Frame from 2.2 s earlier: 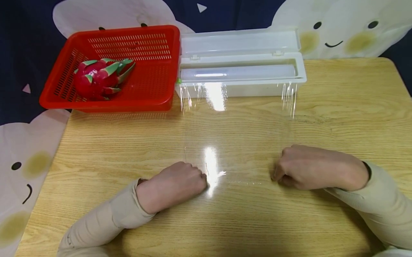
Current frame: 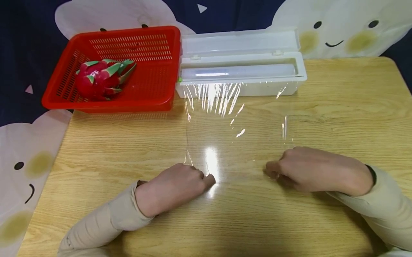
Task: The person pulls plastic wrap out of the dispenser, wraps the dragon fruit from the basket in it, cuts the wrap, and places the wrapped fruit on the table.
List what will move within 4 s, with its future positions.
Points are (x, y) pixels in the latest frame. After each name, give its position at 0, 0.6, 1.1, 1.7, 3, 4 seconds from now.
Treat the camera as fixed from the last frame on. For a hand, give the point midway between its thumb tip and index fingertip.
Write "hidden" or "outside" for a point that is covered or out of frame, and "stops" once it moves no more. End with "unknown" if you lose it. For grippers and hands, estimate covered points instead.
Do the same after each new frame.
left hand: (197, 182) (201, 179) (202, 180) (202, 179) (206, 176) (194, 144)
right hand: (280, 180) (279, 183) (279, 185) (281, 185) (264, 161) (263, 163)

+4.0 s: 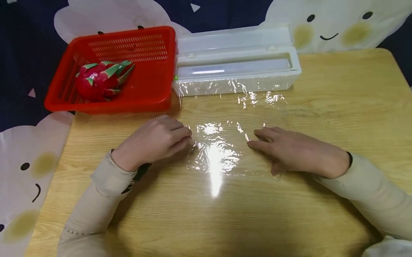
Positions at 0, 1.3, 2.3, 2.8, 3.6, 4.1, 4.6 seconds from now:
left hand: (190, 140) (158, 105) (133, 87) (118, 69) (108, 69) (109, 70) (115, 74)

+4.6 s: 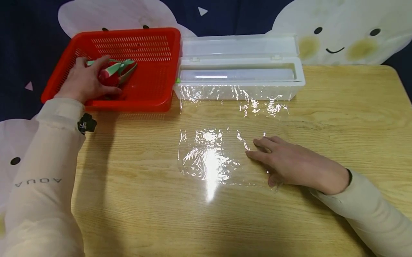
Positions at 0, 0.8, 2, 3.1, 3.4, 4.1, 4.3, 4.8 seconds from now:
pink and green dragon fruit: (104, 77) (105, 76) (106, 76) (105, 63) (102, 59) (107, 56) (112, 57) (120, 57)
left hand: (117, 72) (116, 76) (119, 79) (114, 69) (112, 66) (121, 67) (125, 70) (134, 71)

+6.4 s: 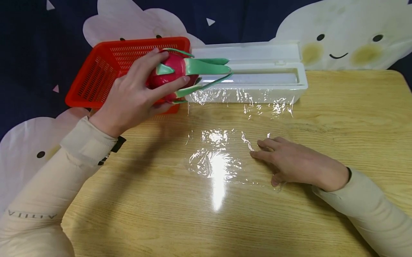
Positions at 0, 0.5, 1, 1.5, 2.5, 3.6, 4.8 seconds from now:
pink and green dragon fruit: (173, 76) (178, 79) (183, 83) (189, 88) (205, 101) (220, 118) (233, 128)
left hand: (180, 91) (184, 94) (189, 98) (193, 103) (210, 115) (224, 132) (235, 141)

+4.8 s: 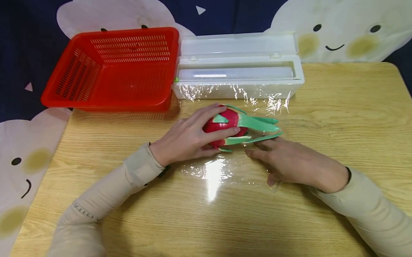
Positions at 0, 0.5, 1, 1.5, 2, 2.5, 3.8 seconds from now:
left hand: (230, 141) (231, 139) (234, 134) stops
right hand: (257, 167) (256, 167) (256, 166) (257, 166) (257, 167) (258, 165) (272, 186)

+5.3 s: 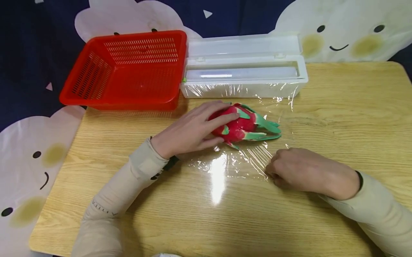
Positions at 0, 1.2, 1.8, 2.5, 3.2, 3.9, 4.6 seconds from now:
clear plastic wrap sheet: (239, 133) (240, 133) (240, 131) (240, 130) (240, 124) (241, 119) (241, 114)
left hand: (232, 131) (205, 173) (198, 168) (199, 157) (198, 143) (206, 133) (212, 130)
right hand: (279, 180) (280, 175) (281, 176) (284, 178) (291, 160) (284, 141) (277, 128)

